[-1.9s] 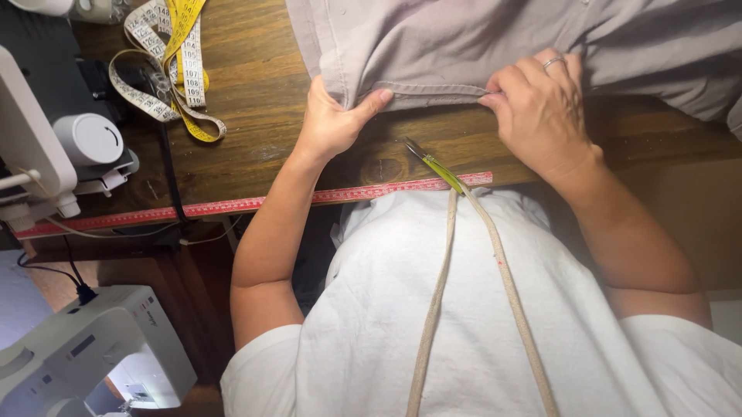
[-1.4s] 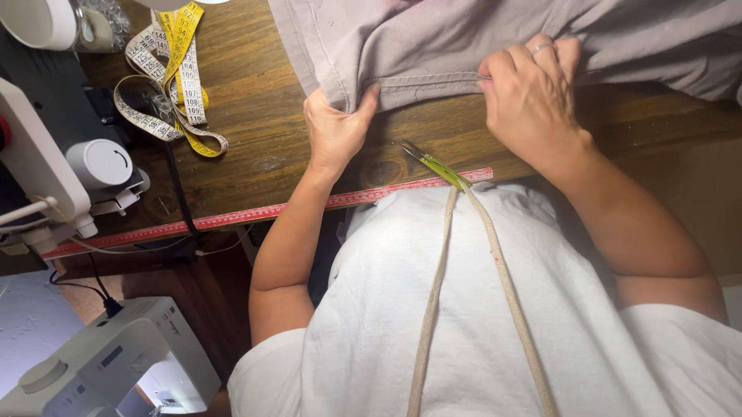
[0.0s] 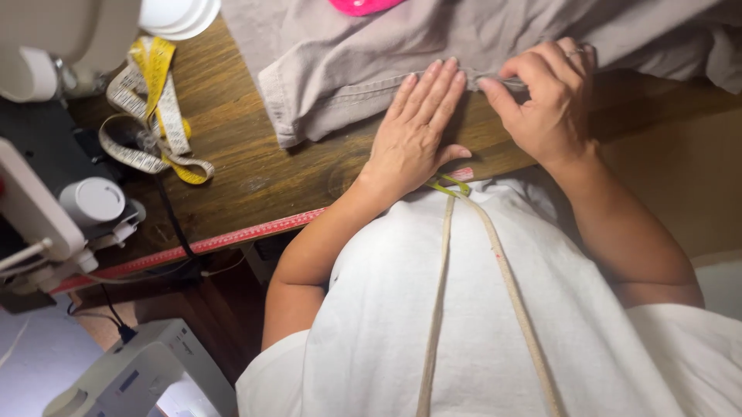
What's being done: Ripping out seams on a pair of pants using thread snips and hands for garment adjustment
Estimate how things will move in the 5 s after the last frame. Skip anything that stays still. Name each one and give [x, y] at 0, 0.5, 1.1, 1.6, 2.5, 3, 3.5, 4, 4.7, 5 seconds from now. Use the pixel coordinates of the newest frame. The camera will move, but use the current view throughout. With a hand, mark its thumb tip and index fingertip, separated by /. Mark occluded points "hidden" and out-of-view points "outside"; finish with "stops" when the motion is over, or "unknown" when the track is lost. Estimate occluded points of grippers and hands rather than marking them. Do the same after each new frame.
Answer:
grey pants: [493, 32] [446, 41] [468, 27] [420, 41] [434, 37] [436, 34] [438, 34] [439, 34] [451, 23] outside
yellow-headed pin: hidden hidden hidden hidden [356, 73] [349, 79] [356, 86] [358, 95] [346, 87] hidden
left hand: [473, 151]/[462, 77] [348, 103]/[320, 108] [351, 98]/[324, 79] [342, 91]/[329, 70] [346, 91]/[327, 71] [343, 91]/[325, 76] [354, 104]/[327, 51] [356, 103]/[329, 56] [327, 100]/[325, 76] [371, 112]/[337, 92]
right hand: [482, 79]/[511, 82] [378, 86]/[386, 83] [378, 32]/[390, 38] outside/[399, 39] [355, 75]/[368, 74] [351, 76]/[361, 77] [349, 75]/[360, 74] [354, 86]/[368, 85] [364, 89]/[366, 78] outside

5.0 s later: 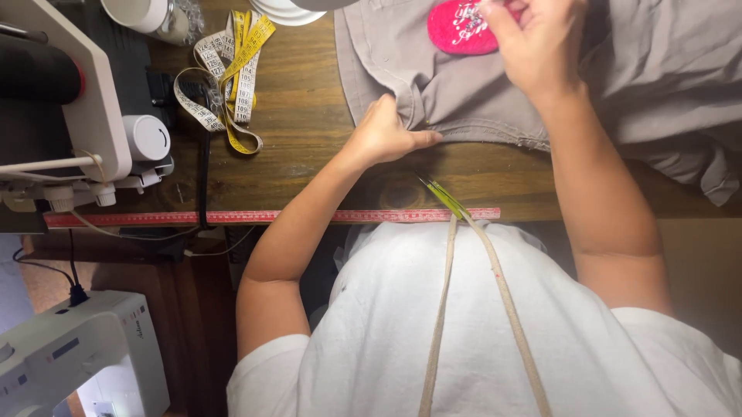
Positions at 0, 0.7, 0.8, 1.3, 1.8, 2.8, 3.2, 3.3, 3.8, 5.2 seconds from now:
grey pants: [568, 72] [512, 91] [509, 88] [531, 95] [532, 97] [530, 96] [532, 96] [531, 97] [531, 97] [522, 98]
red-headed pin: hidden hidden hidden [462, 109] [451, 116] [448, 115] [453, 114] [454, 117] [449, 119] [448, 123]
left hand: [441, 137]/[409, 114] [440, 116]/[430, 87] [442, 114]/[433, 86] [444, 118]/[442, 93] [443, 119]/[443, 88] [448, 119]/[448, 96] [455, 140]/[439, 102] [454, 139]/[442, 102] [451, 129]/[443, 95] [441, 116]/[441, 93]
right hand: [482, 2]/[501, 20] [541, 19]/[534, 49] [514, 58]/[510, 70] [465, 110]/[477, 112] [453, 117]/[460, 118] [447, 115]/[451, 116] [451, 104]/[455, 106] [449, 104]/[455, 105] [448, 113]/[455, 114] [444, 134]/[456, 137]

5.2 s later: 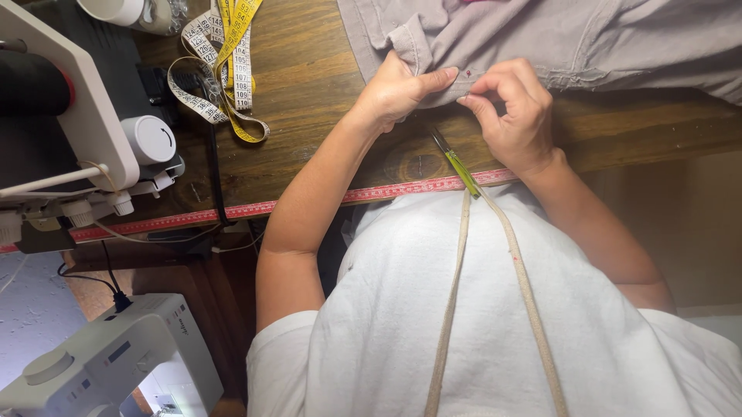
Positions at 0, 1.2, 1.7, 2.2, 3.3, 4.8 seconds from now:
green thread snips: [456, 163] [456, 163] [456, 163] [456, 163] [456, 163] [496, 119]
left hand: [458, 71]/[456, 44] [459, 67]/[454, 39] [458, 67]/[453, 41] [469, 90]/[458, 56] [455, 78]/[445, 43] [477, 96]/[471, 72]
right hand: [464, 91]/[478, 92] [465, 83]/[478, 83] [469, 92]/[482, 95] [464, 72]/[475, 70] [500, 139]/[505, 144] [492, 119]/[499, 119]

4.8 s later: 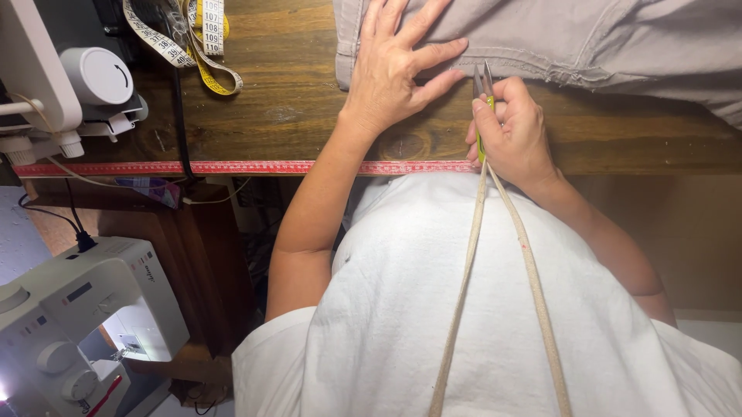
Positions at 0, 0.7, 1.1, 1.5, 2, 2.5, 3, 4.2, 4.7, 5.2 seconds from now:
green thread snips: [485, 102] [478, 116] [406, 165] stops
left hand: [466, 74]/[463, 45] [462, 68]/[461, 58] [465, 68]/[461, 63] [468, 74]/[464, 52] [468, 78]/[463, 56] [467, 68]/[459, 57] [460, 75]/[459, 58] [451, 74]/[452, 52] [444, 72]/[449, 54] [445, 73]/[448, 53]
right hand: [478, 102]/[486, 103] [472, 123]/[487, 128] [487, 73]/[479, 71] [489, 81]/[480, 76] [511, 76]/[495, 71] [483, 57]/[494, 60] [486, 56]/[502, 66] [480, 55]/[489, 74] [499, 60]/[507, 83] [487, 60]/[492, 82]

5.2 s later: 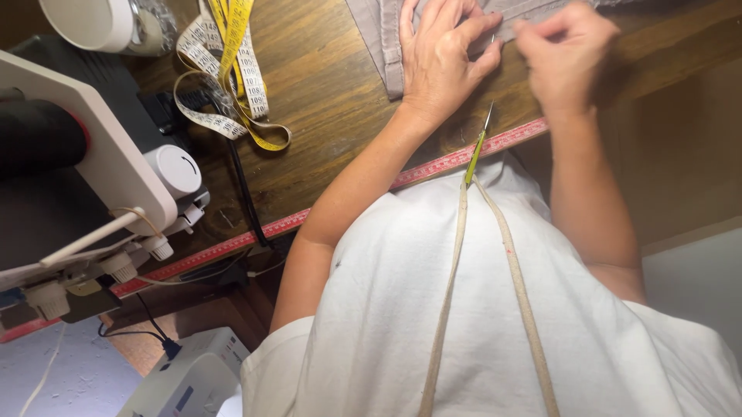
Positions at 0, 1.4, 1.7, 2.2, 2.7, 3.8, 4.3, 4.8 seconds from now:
grey pants: [510, 9] [510, 9] [510, 9] [510, 9] [510, 9] outside [503, 7] outside
left hand: [498, 44]/[497, 24] [498, 49]/[498, 26] [499, 48]/[501, 26] [538, 27]/outside [536, 3]/outside [560, 17]/outside outside outside
right hand: [524, 21]/[538, 39] [534, 29]/[561, 17] [544, 19]/[557, 25] [561, 20]/[567, 24] [617, 39]/[629, 37] [623, 67]/[643, 54] outside outside

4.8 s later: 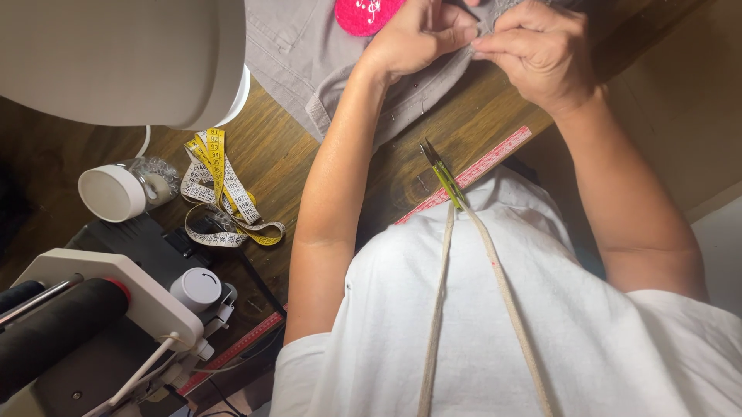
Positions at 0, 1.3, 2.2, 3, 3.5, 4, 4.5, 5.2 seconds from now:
grey pants: [423, 75] [455, 34] [461, 20] [461, 20] [461, 20] [459, 18] [477, 0] outside
green thread snips: [442, 174] [442, 174] [491, 100] [526, 125] [548, 141] stops
thin silver pin: hidden hidden hidden hidden hidden hidden [460, 64] [472, 40]
left hand: [475, 32]/[474, 10] [458, 65]/[462, 66] [442, 68]/[451, 71] [351, 227]/[345, 229] [348, 132]/[342, 132] [407, 114]/[361, 141] [430, 89]/[392, 76] [429, 69]/[421, 69]
right hand: [466, 48]/[474, 48] [453, 181]/[480, 155] [494, 73]/[483, 118] [622, 139]/[644, 140] [454, 80]/[441, 67] [445, 11]/[449, 16] [459, 42]/[470, 36] [484, 20]/[492, 15]

